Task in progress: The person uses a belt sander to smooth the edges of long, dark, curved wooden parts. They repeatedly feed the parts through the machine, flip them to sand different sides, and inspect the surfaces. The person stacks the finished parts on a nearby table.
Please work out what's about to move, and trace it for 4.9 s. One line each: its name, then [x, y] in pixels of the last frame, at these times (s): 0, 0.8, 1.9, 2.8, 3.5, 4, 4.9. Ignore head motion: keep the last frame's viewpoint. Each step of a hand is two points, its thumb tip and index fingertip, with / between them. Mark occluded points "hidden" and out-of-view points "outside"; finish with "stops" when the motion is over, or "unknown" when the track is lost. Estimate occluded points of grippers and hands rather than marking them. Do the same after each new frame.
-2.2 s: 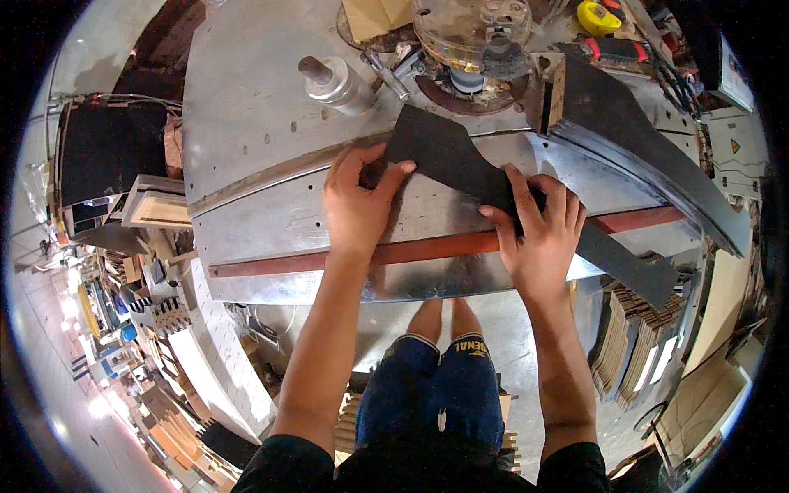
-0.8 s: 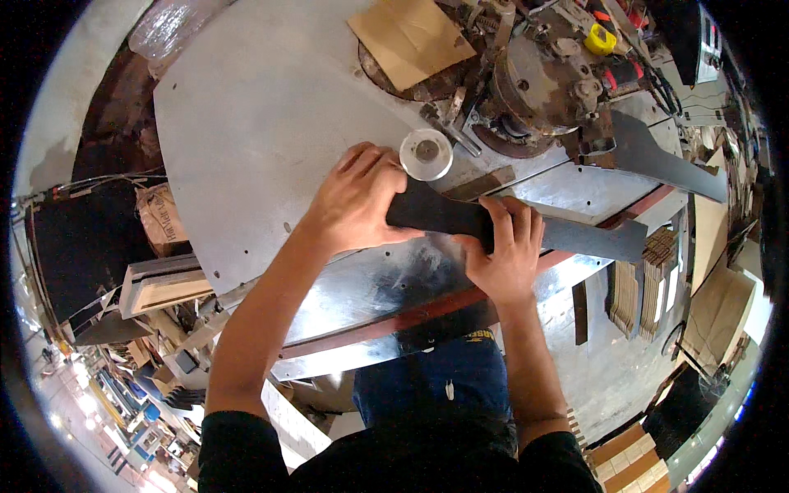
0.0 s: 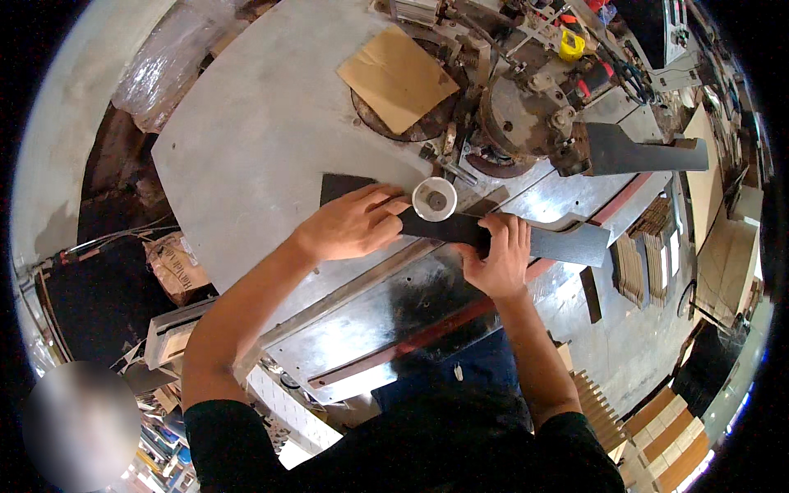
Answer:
long dark curved wooden part: [459, 229] [428, 221] [374, 229] [345, 242] [314, 267] [301, 335] [324, 465]
left hand: [392, 235]/[385, 225] [356, 234]/[344, 220] [421, 239]/[401, 204] [355, 258]/[334, 225] [287, 293]/[267, 268] [290, 413]/[284, 402] [354, 467]/[329, 459]
right hand: [457, 240]/[484, 219] [434, 239]/[452, 188] [461, 239]/[507, 185] [457, 255]/[483, 232] [433, 240]/[450, 213] [377, 254]/[325, 237] [326, 403]/[166, 395]

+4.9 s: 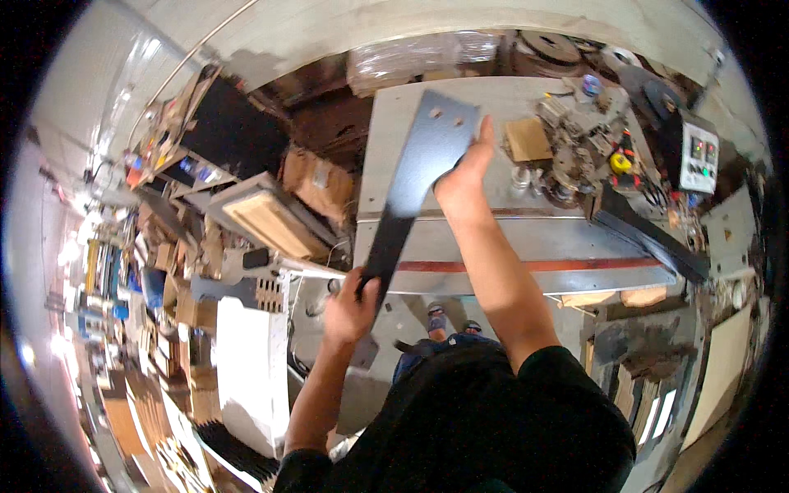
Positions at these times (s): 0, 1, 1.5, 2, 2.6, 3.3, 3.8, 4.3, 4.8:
long dark curved wooden part: [399, 216] [167, 269] [167, 288] [175, 294] [203, 295] [207, 294] [227, 293] [226, 293] [216, 288]
left hand: [374, 282]/[361, 269] [210, 279]/[223, 274] [188, 287]/[199, 279] [195, 291]/[205, 277] [216, 283]/[213, 288] [222, 282]/[213, 295] [227, 283]/[224, 292] [228, 284]/[223, 289] [245, 274]/[220, 274]
right hand: [492, 117]/[448, 97] [233, 277]/[232, 254] [223, 279]/[226, 276] [222, 308]/[236, 298] [252, 307]/[241, 280] [255, 310]/[243, 282] [257, 285]/[254, 271] [285, 298]/[282, 283] [349, 311]/[354, 290]

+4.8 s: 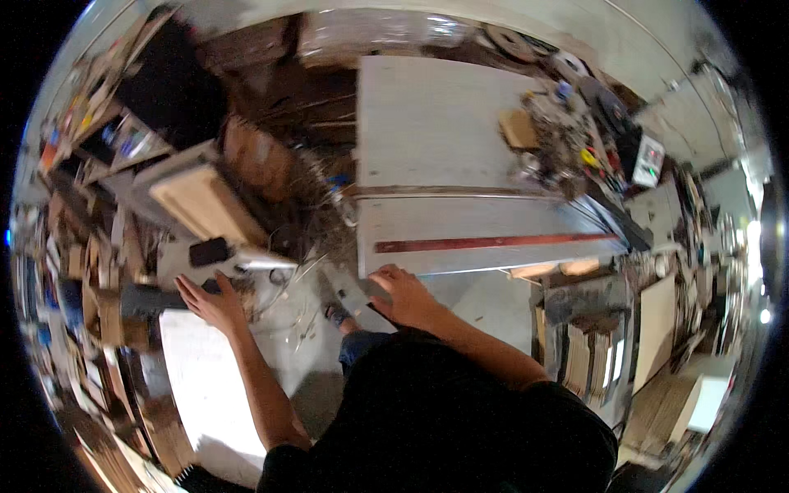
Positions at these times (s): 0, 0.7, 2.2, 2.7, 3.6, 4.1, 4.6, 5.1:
left hand: [214, 271]/[179, 274] [472, 224]/[461, 197] [476, 237]/[436, 229] unknown
right hand: [375, 301]/[373, 276] [500, 279]/[502, 262] [649, 164]/[651, 161] [643, 167]/[647, 162] [647, 175]/[649, 175] [647, 180]/[653, 181] [642, 185]/[645, 179] [611, 231]/[613, 211]

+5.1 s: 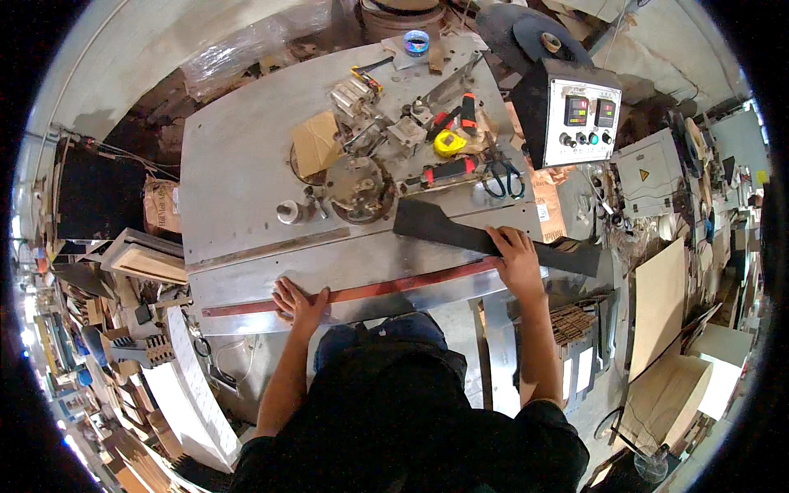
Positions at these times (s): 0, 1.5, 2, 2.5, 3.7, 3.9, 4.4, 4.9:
long dark curved wooden part: [496, 243] [414, 266] [413, 269] [395, 263] [346, 248] [341, 251] [322, 245] [312, 236]
left hand: [328, 292]/[282, 279] [348, 249]/[324, 233] [339, 255]/[317, 239] [323, 259]/[300, 244] [295, 239]/[291, 210] [288, 234]/[288, 216] [287, 241]/[278, 229] [274, 231]/[265, 217]
right hand: [490, 259]/[491, 228] [387, 271]/[397, 249] [383, 271]/[389, 249] [365, 270]/[369, 246] [326, 250]/[343, 230] [334, 258]/[347, 241] [311, 245]/[327, 232] [333, 256]/[343, 239]

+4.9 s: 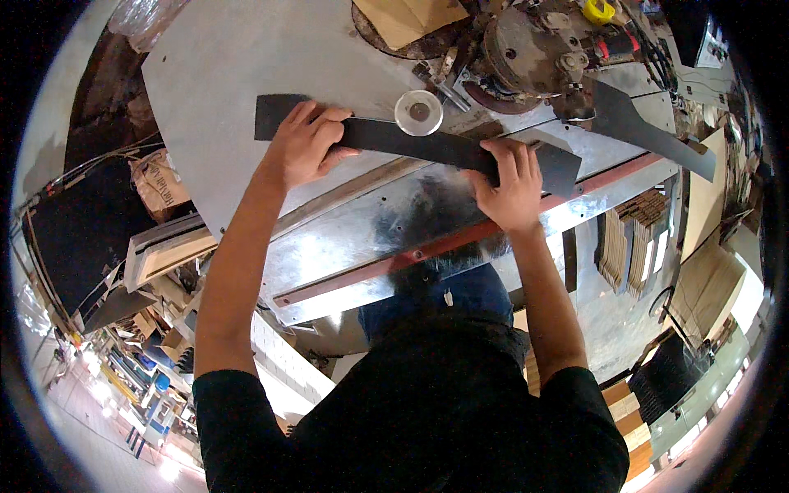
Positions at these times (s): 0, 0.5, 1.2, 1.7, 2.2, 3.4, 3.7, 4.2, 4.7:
long dark curved wooden part: [419, 143] [396, 143] [366, 138] [343, 141] [307, 190] [326, 473] outside outside outside
left hand: [351, 151]/[333, 136] [402, 159]/[386, 138] [351, 159]/[328, 140] [323, 164]/[305, 134] [303, 199]/[285, 165] [303, 376]/[342, 369] [340, 404]/[378, 394] [366, 436]/[357, 419] [247, 476]/[268, 446]
right hand: [467, 168]/[486, 142] [427, 156]/[450, 108] [488, 166]/[517, 133] [471, 182]/[484, 166] [464, 170]/[466, 154] [325, 200]/[200, 270] [402, 306]/[262, 389] [447, 441]/[248, 438] [324, 480]/[276, 422]

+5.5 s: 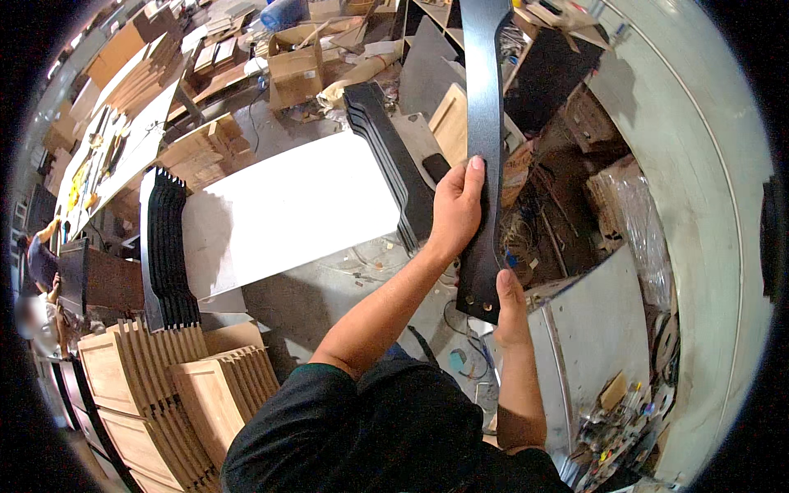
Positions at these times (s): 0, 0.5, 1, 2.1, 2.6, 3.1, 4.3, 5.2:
long dark curved wooden part: [485, 142] [493, 81] [444, 135] [394, 136] [403, 148] [476, 192] hidden hidden
left hand: [479, 161]/[486, 178] [483, 135]/[491, 100] [429, 132]/[446, 121] [384, 142]/[376, 128] [378, 150]/[372, 130] [538, 305]/[554, 285] [537, 434]/[555, 423] [533, 435]/[552, 423]
right hand: [503, 270]/[491, 258] [552, 203]/[588, 177] [475, 216]/[491, 185] [406, 185]/[424, 164] [396, 185]/[410, 169] [531, 392]/[545, 383] [604, 492]/outside outside

